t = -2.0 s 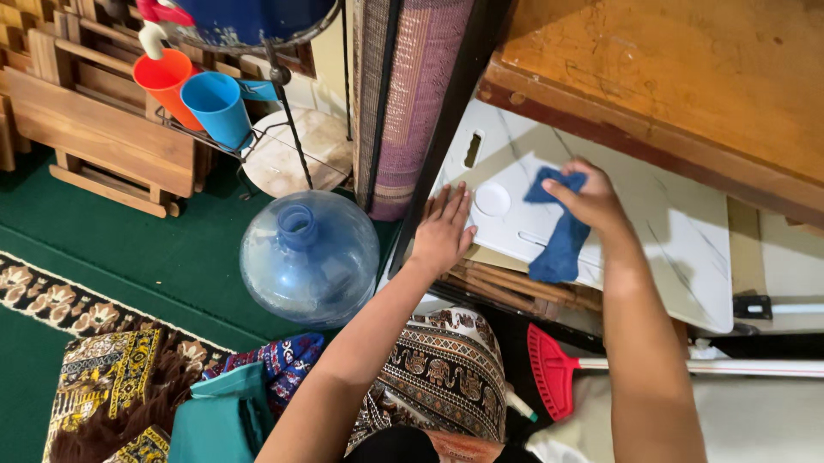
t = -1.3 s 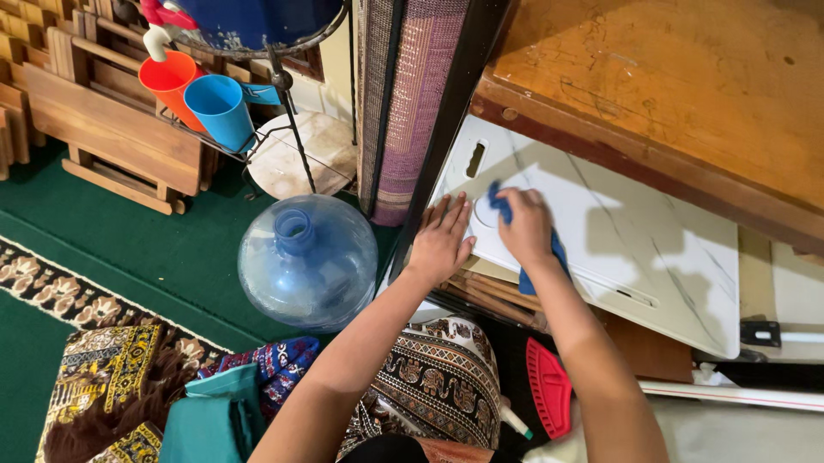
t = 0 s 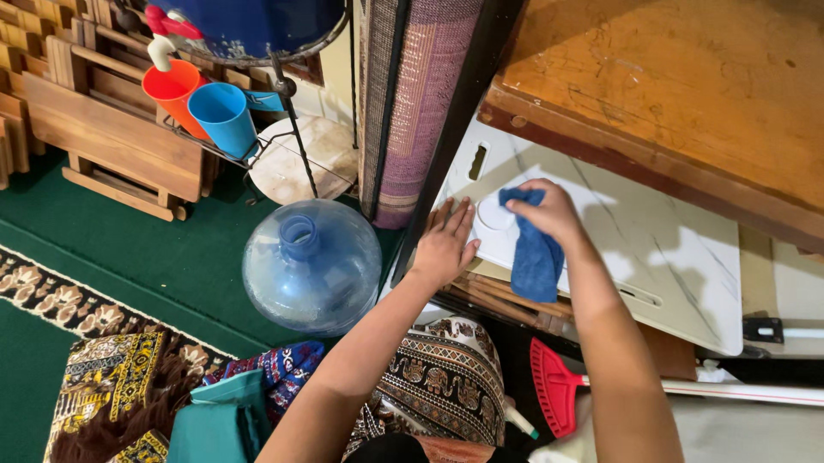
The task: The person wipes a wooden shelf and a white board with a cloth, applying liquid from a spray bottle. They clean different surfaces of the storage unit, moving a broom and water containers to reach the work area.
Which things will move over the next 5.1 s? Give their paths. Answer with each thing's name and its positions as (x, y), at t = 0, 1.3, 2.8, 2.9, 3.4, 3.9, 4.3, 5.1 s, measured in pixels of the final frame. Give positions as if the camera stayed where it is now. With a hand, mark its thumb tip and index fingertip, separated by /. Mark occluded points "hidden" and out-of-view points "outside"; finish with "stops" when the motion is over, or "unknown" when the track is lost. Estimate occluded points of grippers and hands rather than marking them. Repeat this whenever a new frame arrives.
blue cleaning cloth: (534, 251) (561, 253) (512, 251) (513, 263) (493, 314) (663, 330) (631, 323) (606, 310)
left hand: (476, 241)/(469, 205) (473, 240)/(467, 204) (421, 295)/(417, 264) (422, 292)/(415, 261) (428, 268)/(436, 250) (484, 216)/(490, 196) (485, 216)/(484, 193) (484, 217)/(482, 198)
right hand: (511, 206)/(518, 192) (566, 212)/(567, 198) (457, 221)/(448, 213) (447, 238)/(440, 234) (523, 268)/(524, 272) (677, 309)/(690, 294) (636, 309)/(637, 299) (573, 285)/(564, 274)

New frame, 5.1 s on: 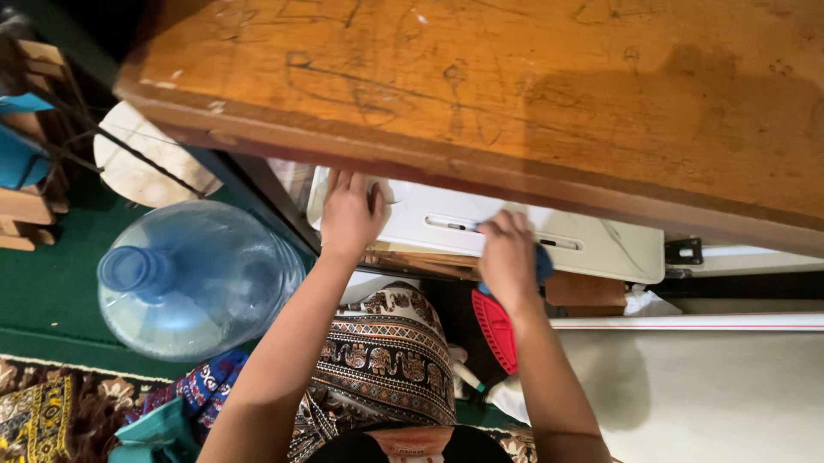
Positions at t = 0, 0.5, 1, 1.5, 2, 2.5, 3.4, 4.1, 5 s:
blue cleaning cloth: (530, 262) (493, 250) (470, 269) (473, 273) (521, 238) (540, 284) (471, 313) (487, 262) (471, 197)
left hand: (377, 190)/(368, 168) (372, 189)/(368, 171) (370, 189)/(368, 170) (369, 189)/(368, 172) (368, 188)/(366, 171) (368, 184)/(367, 170) (408, 311)/(419, 293) (386, 258)/(398, 226) (377, 175)/(354, 142)
right hand: (493, 242)/(481, 233) (438, 227)/(432, 224) (481, 230)/(474, 224) (501, 245)/(482, 228) (527, 234)/(521, 218) (561, 258)/(565, 233) (553, 312)/(571, 304) (485, 251)/(506, 217) (440, 199)/(444, 168)

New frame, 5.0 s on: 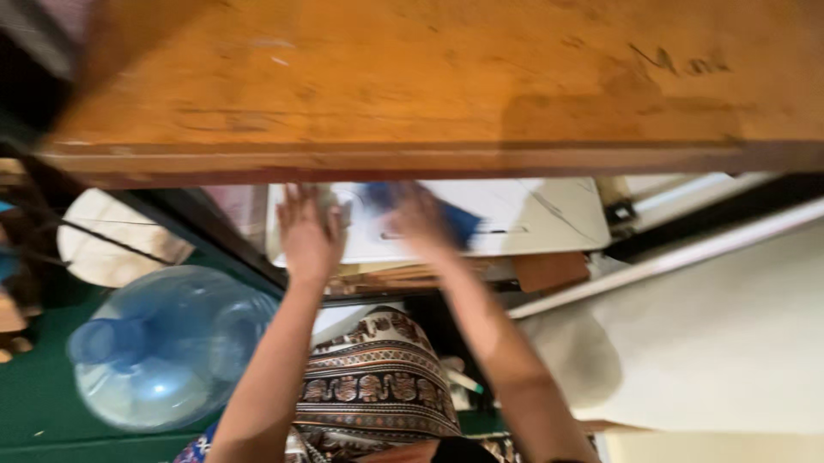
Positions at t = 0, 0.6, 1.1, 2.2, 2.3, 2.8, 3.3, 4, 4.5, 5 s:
blue cleaning cloth: (431, 216) (573, 235) (560, 229) (588, 217) (586, 216) (585, 222) (587, 219) (519, 212) (551, 221) (536, 226)
right hand: (403, 223)/(401, 195) (559, 237)/(564, 213) (582, 220)/(578, 213) (627, 188)/(667, 168) (623, 187)/(662, 167) (615, 191)/(669, 176) (617, 186)/(680, 171) (484, 203)/(495, 184) (544, 228)/(547, 220) (535, 238)/(534, 242)

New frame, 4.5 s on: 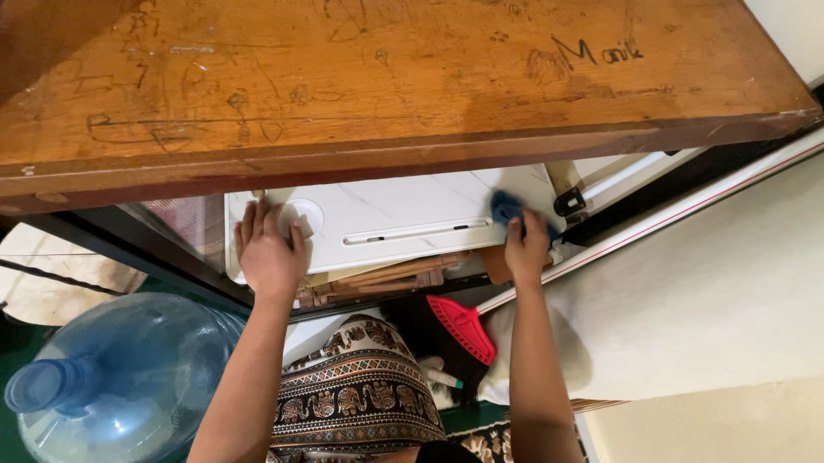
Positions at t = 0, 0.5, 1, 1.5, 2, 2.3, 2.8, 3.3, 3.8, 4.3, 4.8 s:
blue cleaning cloth: (518, 216) (503, 222) (477, 236) (316, 284) (428, 217) (345, 225) (302, 203) (285, 216) (367, 267) (333, 258) (399, 259)
left hand: (293, 225)/(278, 207) (294, 223)/(278, 206) (290, 228)/(269, 205) (284, 235)/(267, 210) (297, 261)/(273, 224) (300, 262)/(273, 224) (299, 258)/(279, 226) (307, 264)/(282, 228) (294, 280)/(270, 241) (292, 293)/(264, 257) (298, 297)/(260, 251)
right hand: (511, 224)/(514, 216) (503, 234)/(503, 238) (480, 244)/(486, 233) (344, 266)/(341, 262) (413, 182)/(431, 149) (333, 184)/(331, 153) (273, 164)/(271, 149) (259, 201)/(239, 182) (372, 263)/(344, 257) (349, 271)/(329, 253) (369, 258)/(370, 237)

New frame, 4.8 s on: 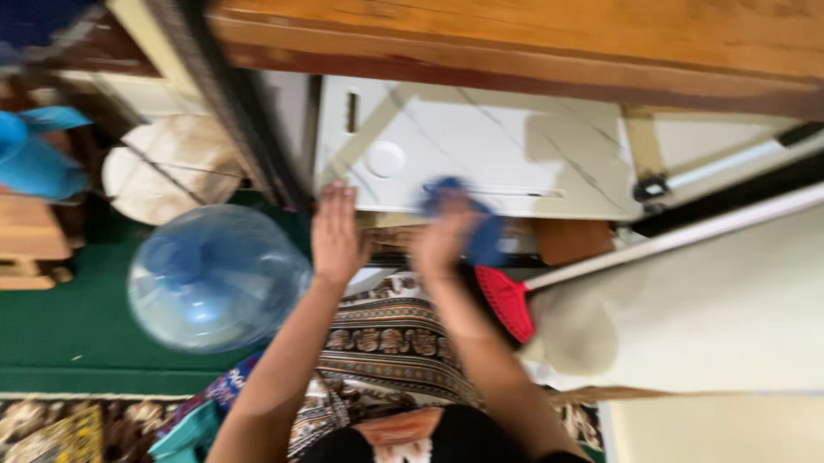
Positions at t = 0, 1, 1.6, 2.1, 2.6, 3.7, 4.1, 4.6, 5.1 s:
blue cleaning cloth: (466, 221) (457, 206) (328, 179) (331, 107) (321, 118) (174, 169) (266, 119) (245, 76) (288, 205)
left hand: (368, 238)/(347, 188) (315, 204)/(292, 171) (292, 171)/(255, 127) (291, 163)/(255, 116) (286, 160)/(251, 113) (206, 182)/(127, 143) (267, 135)/(228, 88) (252, 119)/(197, 42) (292, 197)/(269, 179)
right hand: (438, 216)/(442, 196) (466, 194)/(472, 177) (317, 89)/(318, 83) (309, 104)/(311, 89) (301, 140)/(304, 119) (377, 194)/(364, 173) (394, 221)/(393, 197) (387, 232)/(388, 193) (385, 235)/(380, 199)

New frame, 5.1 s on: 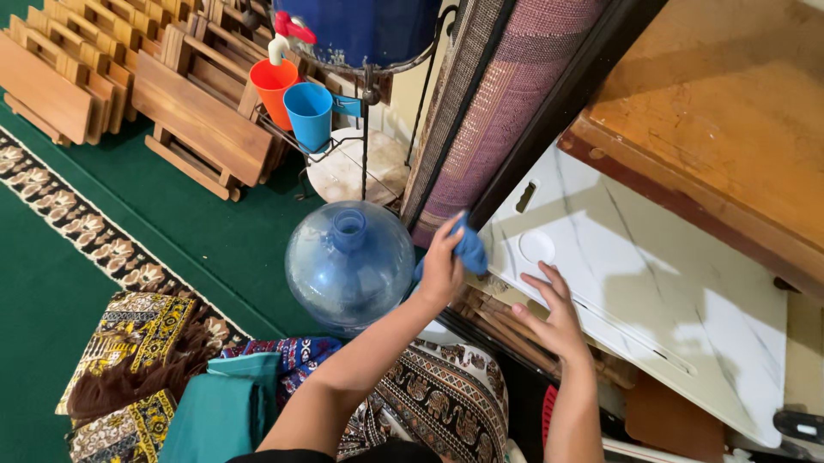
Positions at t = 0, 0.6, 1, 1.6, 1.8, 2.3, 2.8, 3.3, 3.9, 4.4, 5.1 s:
blue cleaning cloth: (466, 247) (445, 254) (487, 180) (438, 253) (504, 176) (457, 245) (619, 340) (574, 261) (580, 276) (547, 241) (555, 292)
left hand: (469, 241)/(469, 223) (451, 255)/(445, 229) (487, 196)/(492, 157) (442, 255)/(442, 228) (496, 201)/(501, 155) (458, 263)/(454, 232) (485, 248)/(469, 209) (490, 231)/(487, 201) (486, 235)/(481, 208) stops
right hand: (513, 308)/(524, 276) (512, 306)/(520, 277) (515, 303)/(519, 276) (517, 298)/(518, 272) (520, 299)/(522, 273) (517, 289)/(524, 272) (647, 302)/(673, 296) (581, 272)/(597, 247) (606, 279)/(608, 251) (536, 265)/(542, 247) (555, 263)/(540, 255)

